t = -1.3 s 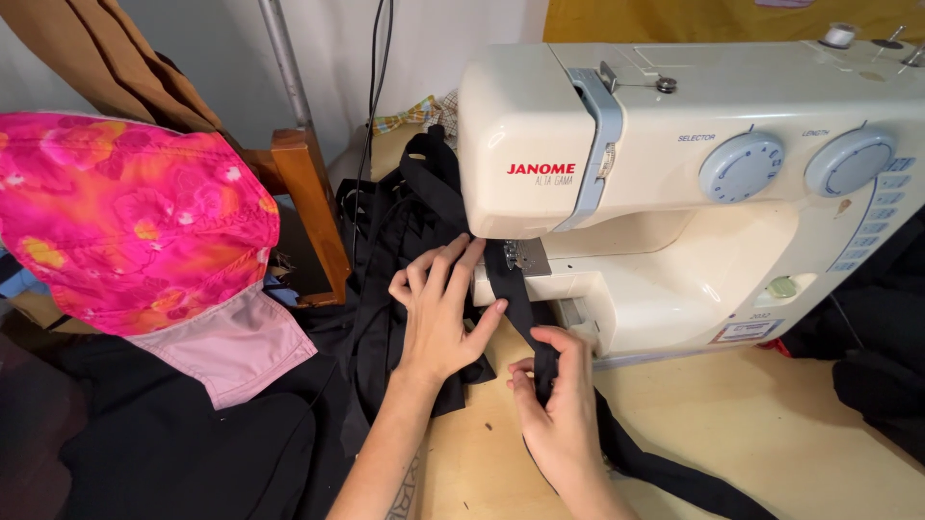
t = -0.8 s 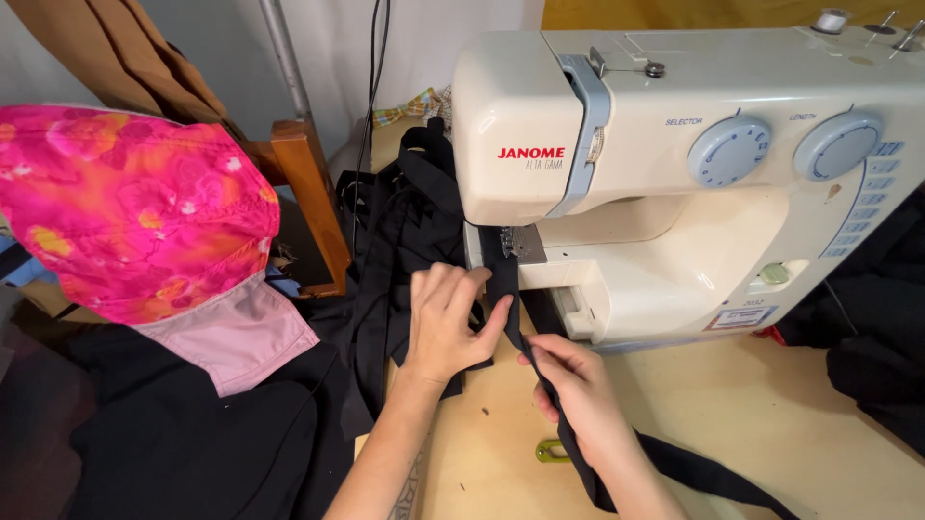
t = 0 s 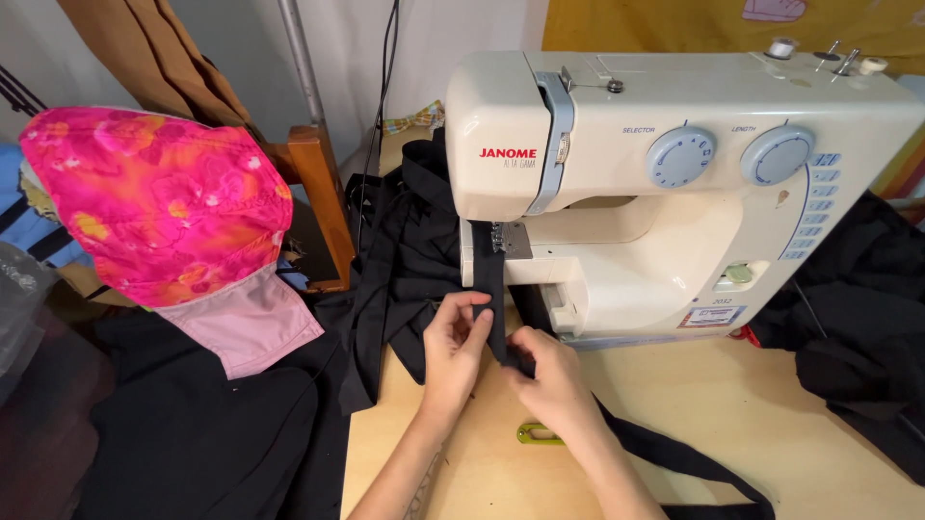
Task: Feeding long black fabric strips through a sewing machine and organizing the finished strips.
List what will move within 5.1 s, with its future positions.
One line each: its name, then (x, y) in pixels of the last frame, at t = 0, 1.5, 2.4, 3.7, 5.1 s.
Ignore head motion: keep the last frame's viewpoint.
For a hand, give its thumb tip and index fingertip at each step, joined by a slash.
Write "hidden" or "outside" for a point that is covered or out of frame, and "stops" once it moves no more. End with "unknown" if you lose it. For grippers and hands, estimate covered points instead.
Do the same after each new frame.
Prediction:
long black fabric strip: (499, 344) (485, 355) (492, 366) (497, 337) (493, 316)
left hand: (490, 313)/(487, 304) (462, 298)/(462, 300) (460, 300)/(456, 298) (494, 344)/(471, 339) (485, 288)/(476, 243)
right hand: (503, 374)/(509, 354) (503, 392)/(509, 364) (513, 386)/(518, 359) (501, 324)/(492, 310) (494, 342)/(483, 329)

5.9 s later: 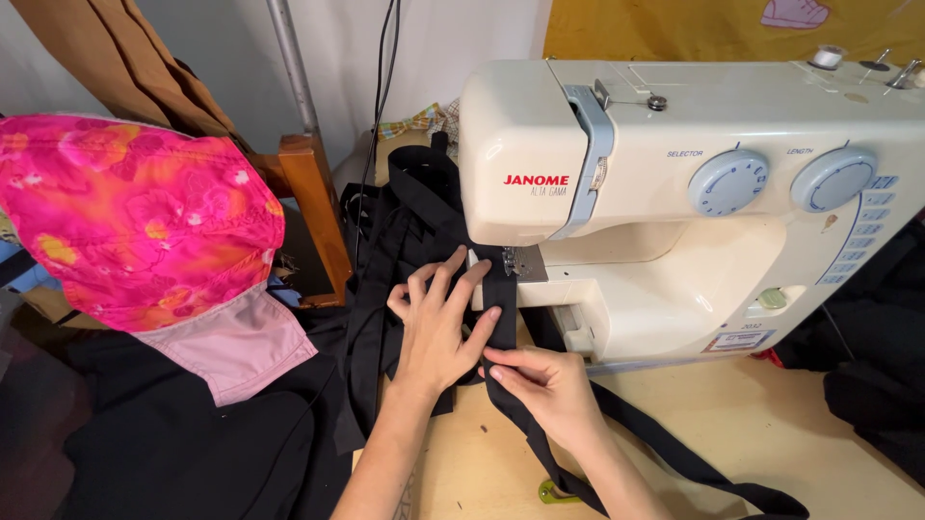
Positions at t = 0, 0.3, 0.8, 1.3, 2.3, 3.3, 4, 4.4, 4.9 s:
long black fabric strip: (500, 341) (502, 338) (504, 333) (506, 328) (507, 326) (513, 350) (501, 359) stops
left hand: (497, 314)/(483, 262) (492, 314)/(492, 277) (490, 313)/(490, 278) (488, 314)/(490, 283) (487, 313)/(487, 277) (496, 321)/(488, 274) (498, 326)/(489, 286) (511, 337)/(489, 282) (503, 330)/(493, 296)
right hand: (499, 375)/(487, 354) (502, 373)/(491, 352) (505, 366)/(493, 345) (508, 365)/(495, 337) (520, 373)/(489, 344) (528, 414)/(535, 408) (504, 418)/(500, 417) (511, 418)/(502, 416) (507, 411)/(498, 410)

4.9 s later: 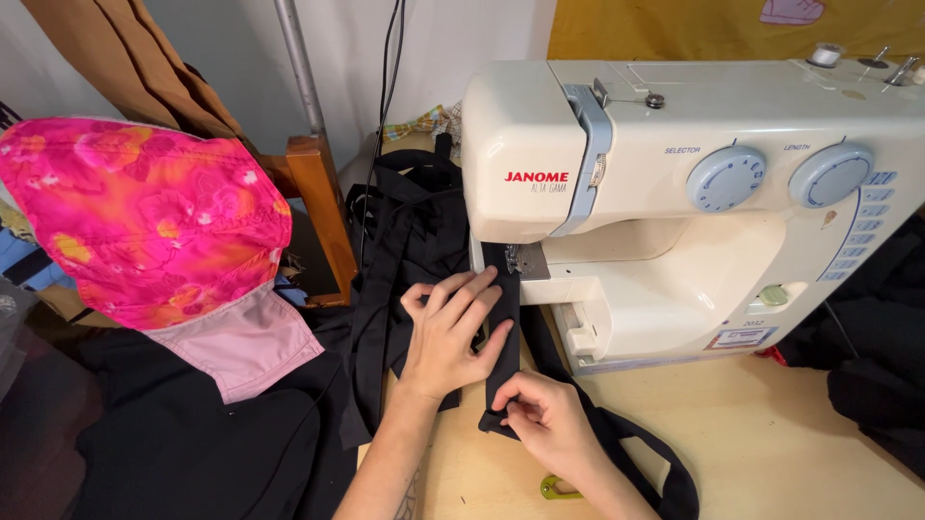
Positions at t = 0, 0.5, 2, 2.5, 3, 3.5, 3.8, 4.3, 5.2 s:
long black fabric strip: (506, 358) (503, 361) (504, 317) (504, 309) (517, 324) (524, 327) (523, 342) (535, 342) (529, 323)
left hand: (506, 326)/(496, 292) (516, 330)/(494, 281) (519, 328)/(494, 286) (516, 323)/(489, 277) (501, 317)/(501, 302) (506, 338)/(506, 296) (516, 366)/(503, 296) (490, 321)/(499, 296) (493, 329)/(523, 308)
right hand: (510, 407)/(501, 406) (512, 403)/(501, 405) (516, 364)/(510, 368) (514, 369)/(506, 358) (506, 358)/(522, 358) (494, 371)/(524, 323) (510, 371)/(515, 336) (545, 366)/(547, 358) (536, 367)/(533, 337)

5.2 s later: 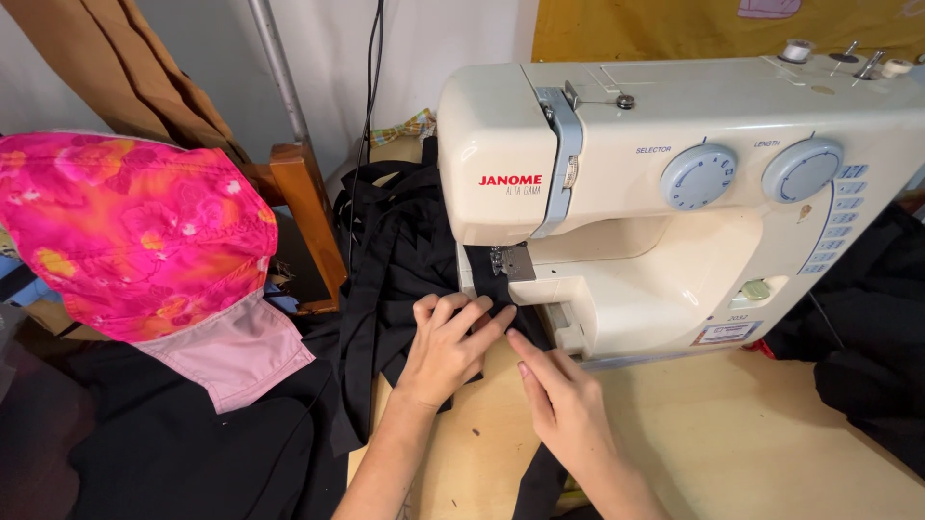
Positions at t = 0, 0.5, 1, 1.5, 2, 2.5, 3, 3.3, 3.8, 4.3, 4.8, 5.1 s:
long black fabric strip: (517, 324) (521, 351) (501, 351) (498, 353) (499, 350) (496, 349) (496, 352) (498, 352) (493, 347) (491, 337) (502, 343) (503, 338)
left hand: (482, 330)/(510, 308) (478, 330)/(501, 306) (472, 329)/(499, 297) (471, 332)/(507, 299) (472, 327)/(506, 297) (475, 332)/(505, 297) (470, 319)/(498, 288) (471, 323)/(503, 292) (467, 319)/(494, 285) (465, 313)/(477, 273) (483, 320)/(475, 268) (483, 317)/(496, 297)
right hand: (525, 366)/(521, 337) (531, 369)/(551, 391) (512, 430)/(496, 390) (510, 423)/(488, 385) (507, 415)/(486, 377) (503, 404)/(489, 375) (499, 392)/(500, 395) (500, 388)/(505, 397) (495, 381)/(494, 383) (497, 368)/(494, 369) (514, 331)/(510, 352) (507, 348)/(525, 373)

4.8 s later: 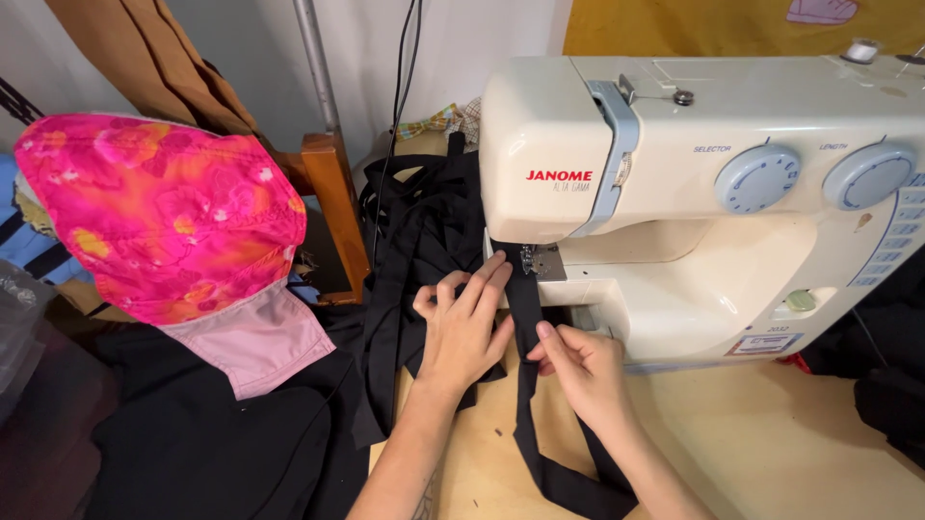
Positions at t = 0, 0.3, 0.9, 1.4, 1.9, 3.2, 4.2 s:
long black fabric strip: (528, 344) (529, 339) (528, 351) (529, 349) (526, 348) (524, 346) (516, 360)
left hand: (509, 320)/(504, 267) (509, 317)/(524, 297) (500, 313)/(511, 277) (508, 319)/(507, 268) (507, 312)/(510, 268) (499, 310)/(507, 271) (499, 315)/(508, 276)
right hand: (540, 333)/(534, 353) (532, 349)/(549, 375) (529, 372)/(549, 392) (530, 375)/(546, 389) (524, 376)/(536, 385) (537, 383)/(527, 375) (542, 382)/(524, 342)

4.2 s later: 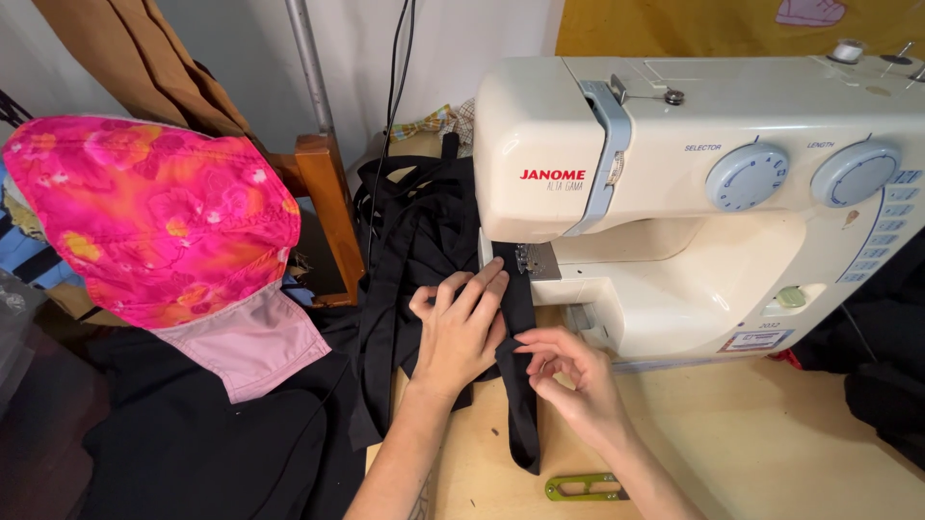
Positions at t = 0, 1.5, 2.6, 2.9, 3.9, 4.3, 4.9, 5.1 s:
long black fabric strip: (512, 358) (521, 344) (544, 304) (547, 294) (540, 299) (543, 301) stops
left hand: (494, 314)/(502, 275) (503, 305)/(506, 276) (504, 304)/(505, 265) (499, 302)/(510, 268) (495, 289)/(470, 246) (474, 301)/(474, 301) (475, 296)/(461, 297) (525, 326)/(509, 332)
right hand: (537, 380)/(519, 340) (544, 360)/(540, 362) (562, 341)/(567, 316) (588, 330)/(586, 308) (555, 349)/(558, 322) (559, 342)/(562, 317) (564, 344)/(565, 329) (568, 351)/(572, 332)

